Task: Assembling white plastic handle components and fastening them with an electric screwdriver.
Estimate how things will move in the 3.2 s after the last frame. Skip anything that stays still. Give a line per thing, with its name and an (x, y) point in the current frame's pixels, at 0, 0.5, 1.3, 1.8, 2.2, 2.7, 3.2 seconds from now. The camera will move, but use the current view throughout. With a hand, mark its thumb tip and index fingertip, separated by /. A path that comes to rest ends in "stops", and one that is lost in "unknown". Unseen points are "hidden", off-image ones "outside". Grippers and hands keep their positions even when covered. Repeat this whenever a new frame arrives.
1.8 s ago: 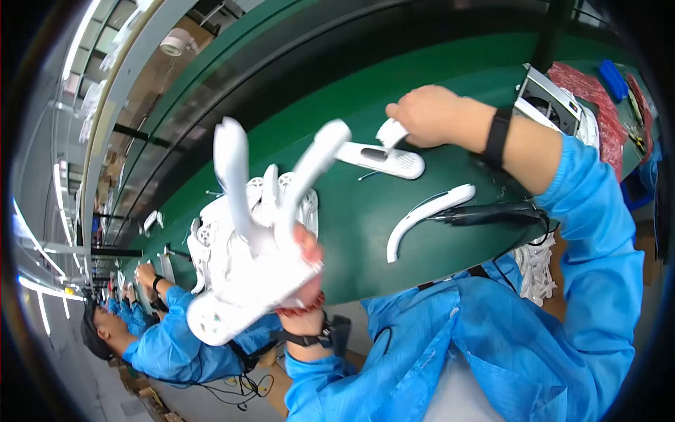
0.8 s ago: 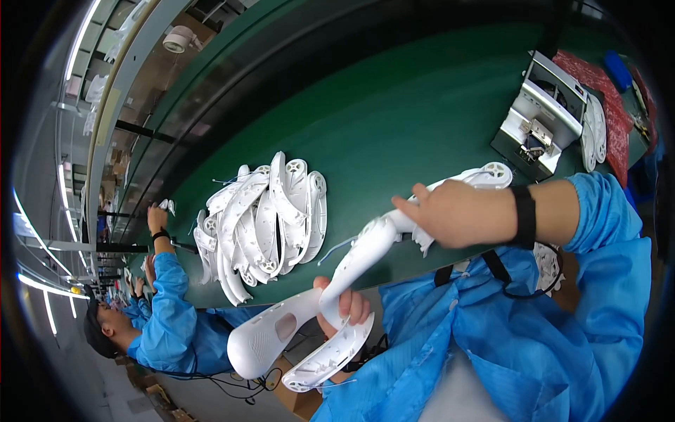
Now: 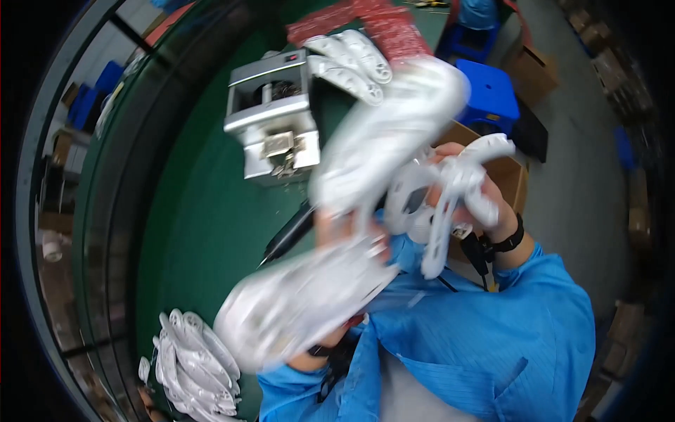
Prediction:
bunch of white plastic handle shells: (343, 227) (426, 185) hidden hidden hidden hidden hidden
large stack of white plastic handle shells: (200, 359) (200, 359) (200, 359) (200, 359) (193, 355) (190, 355) (190, 343)
left hand: (345, 231)/(356, 219) (414, 189)/(410, 196) (230, 280)/(201, 266) (184, 361)/(168, 364) (162, 379)/(157, 383) (160, 369)/(149, 374) (179, 351)/(175, 352)
right hand: (460, 214)/(433, 156) (446, 180)/(442, 182) (398, 190)/(392, 188) (189, 328)/(213, 314) (182, 334)/(195, 295) (191, 341)/(191, 299) (175, 326)/(197, 313)

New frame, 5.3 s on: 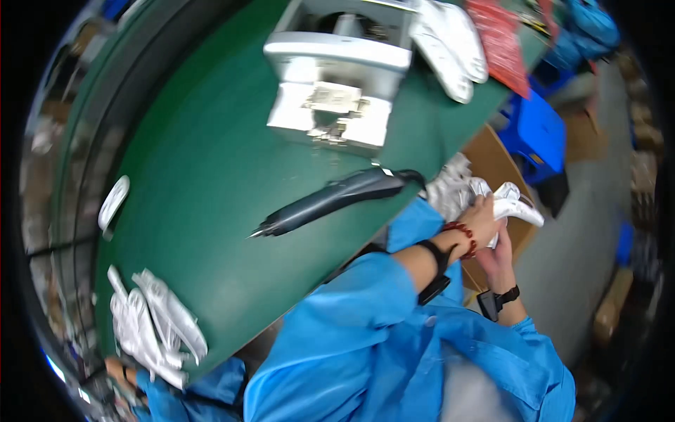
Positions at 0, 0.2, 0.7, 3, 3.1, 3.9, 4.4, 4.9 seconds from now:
large stack of white plastic handle shells: (506, 208) (484, 189) hidden hidden hidden hidden hidden hidden
small stack of white plastic handle shells: (171, 313) (171, 313) (171, 313) (533, 205) (525, 201) hidden hidden hidden
black electric screwdriver: (332, 200) (332, 200) (332, 200) (332, 200) (332, 200) (332, 200) (332, 200) (367, 208)
left hand: (499, 224)/(491, 203) (499, 185)/(493, 174) (507, 251)/(516, 237) (502, 249)/(504, 235) (502, 243)/(504, 230) (491, 248)/(506, 234) (136, 339)/(132, 328) (331, 146)/(299, 87)
right hand: (504, 225)/(488, 213) (477, 187)/(461, 183) (491, 175)/(480, 178) (529, 235)/(510, 211) (525, 227)/(507, 210) (465, 159)/(472, 154) (445, 179)/(417, 180) (474, 189)/(459, 171)

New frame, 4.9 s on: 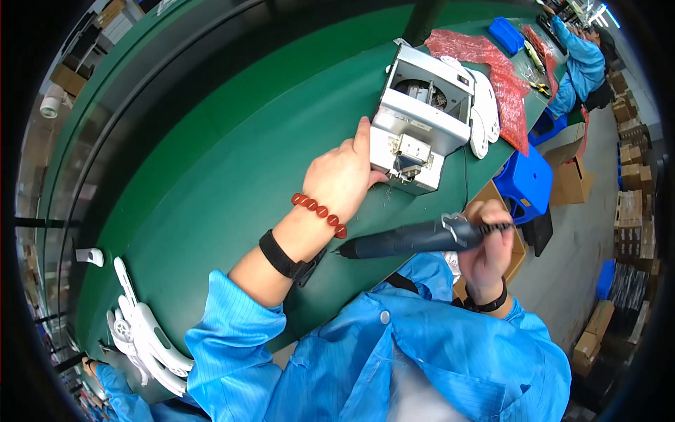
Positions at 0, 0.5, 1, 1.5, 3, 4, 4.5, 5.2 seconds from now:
black electric screwdriver: (417, 238) (422, 245) (387, 284) (341, 229) (472, 111) (325, 202) (323, 191) (350, 169)
curved white handle shell with wire: (90, 256) (90, 256) (90, 256) (90, 256) (267, 245) (297, 253) stops
left hand: (376, 184)/(358, 128) (344, 232)/(333, 213) (301, 225)/(300, 219) (93, 313)/(89, 311) (243, 279)/(237, 252) (317, 267)/(295, 231) stops
right hand: (492, 230)/(484, 217) (385, 270)/(391, 242) (392, 270)/(399, 239) (348, 230)/(360, 206) (468, 112)/(465, 102) (377, 192)/(368, 171) (312, 197)/(316, 175) (297, 203)/(302, 182)

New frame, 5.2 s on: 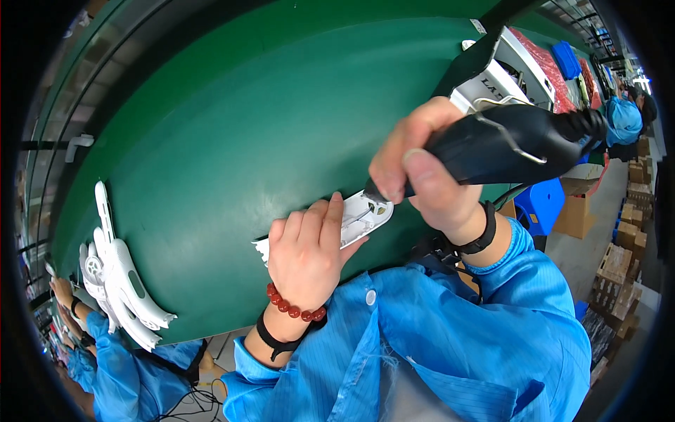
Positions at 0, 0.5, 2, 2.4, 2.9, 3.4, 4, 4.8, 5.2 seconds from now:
black electric screwdriver: (480, 153) (587, 183) (520, 219) (500, 220) (506, 236) (584, 176) (578, 175) (535, 200) (430, 242)
curved white handle shell with wire: (335, 224) (334, 220) (344, 216) (341, 217) (345, 217) (339, 224) (327, 230) (332, 223) (322, 228)
left hand: (354, 238)/(335, 199) (340, 245)/(337, 202) (346, 248)/(362, 212) (344, 249)/(361, 213) (350, 250)/(366, 215) (342, 256)/(351, 222) (333, 263)/(337, 227) (337, 257)/(348, 224) (341, 259)/(346, 236)
right hand: (395, 169)/(408, 144) (611, 187)/(598, 164) (522, 243)/(514, 204) (484, 247)/(475, 207) (446, 260)/(453, 222) (603, 171)/(595, 152) (585, 160)/(580, 143) (570, 195)/(549, 175) (410, 262)/(401, 211)

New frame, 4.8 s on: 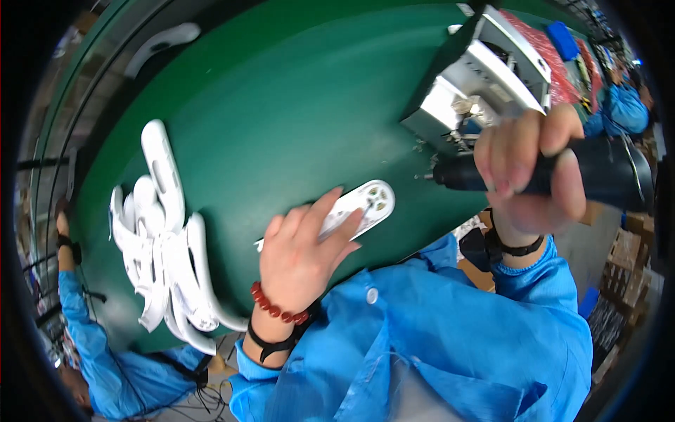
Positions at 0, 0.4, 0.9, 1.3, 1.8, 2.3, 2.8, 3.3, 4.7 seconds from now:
black electric screwdriver: (538, 172) (434, 216) (421, 199) (439, 203) (492, 178) (590, 156) (581, 131) (552, 143) (449, 216)
curved white handle shell with wire: (337, 215) (328, 221) (323, 224) (321, 226) (330, 224) (353, 237) (353, 237) (353, 237) (347, 238)
curved white handle shell with wire: (160, 44) (160, 44) (160, 44) (160, 44) (160, 44) outside outside (255, 132) (255, 132)
left hand: (345, 250)/(354, 215) (349, 251)/(352, 227) (357, 254)/(353, 228) (342, 242)/(329, 211) (350, 259)/(331, 197) outside (232, 20)/(236, 7) (334, 233)/(320, 191) (351, 243)/(335, 225)
right hand: (572, 164)/(549, 146) (414, 236)/(403, 189) (410, 211)/(400, 175) (474, 206)/(437, 167) (528, 174)/(504, 144) (618, 158)/(601, 134) (603, 134)/(585, 118) (589, 144)/(578, 136) (438, 251)/(431, 205)

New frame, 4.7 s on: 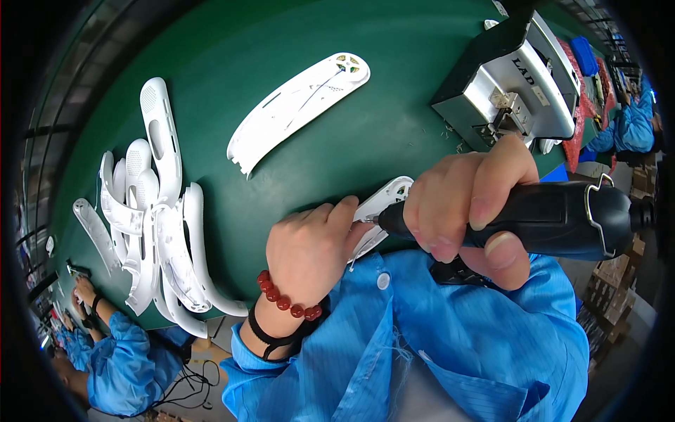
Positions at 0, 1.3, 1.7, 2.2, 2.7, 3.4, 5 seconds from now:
black electric screwdriver: (512, 219) (582, 199) (572, 181) (601, 185) (623, 155) (599, 169) (617, 146)
curved white handle shell with wire: (364, 222) hidden outside outside stops
curved white handle shell with wire: (295, 108) (295, 108) (295, 108) (335, 78) (359, 215) (408, 198) (408, 192)
right hand: (499, 257)/(489, 202) (606, 192)/(594, 181) (584, 184)/(564, 165) (623, 200)/(605, 169) (618, 136)/(615, 125) (604, 161)/(590, 142) (622, 135)/(615, 120)

